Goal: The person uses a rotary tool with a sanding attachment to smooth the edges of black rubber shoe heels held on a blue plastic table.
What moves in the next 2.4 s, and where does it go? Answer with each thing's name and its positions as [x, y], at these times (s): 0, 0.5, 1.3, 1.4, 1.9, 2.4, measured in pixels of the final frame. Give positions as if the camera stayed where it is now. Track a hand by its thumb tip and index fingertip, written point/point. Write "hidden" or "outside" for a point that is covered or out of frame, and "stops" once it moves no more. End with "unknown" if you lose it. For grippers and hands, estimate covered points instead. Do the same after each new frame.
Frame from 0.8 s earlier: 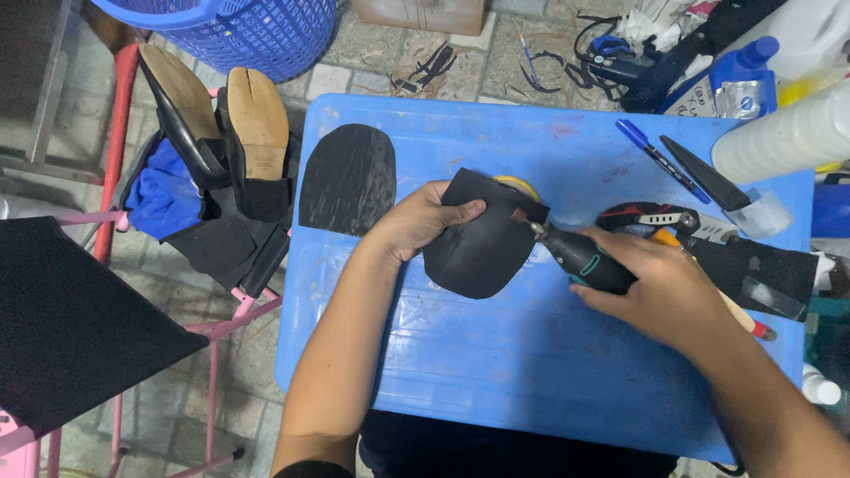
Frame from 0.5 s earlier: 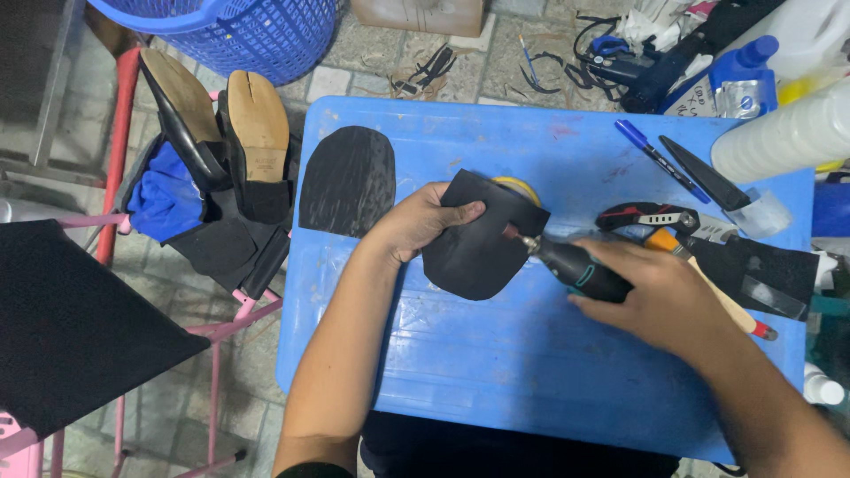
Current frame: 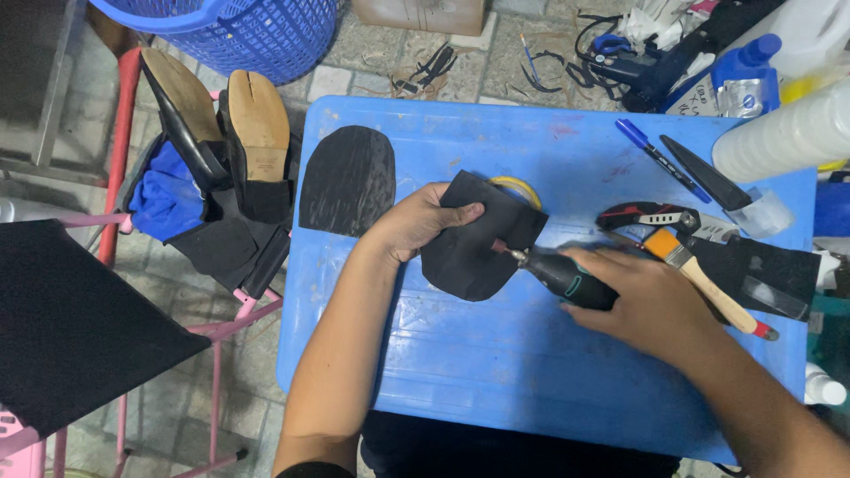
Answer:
black rotary tool: [568, 279] [576, 274] [572, 281] [578, 275] [590, 259] [590, 258]
right hand: [565, 314]/[560, 249] [576, 312]/[568, 247] [570, 317]/[566, 255] [574, 313]/[571, 250] [581, 291]/[591, 226] [581, 290]/[593, 227]

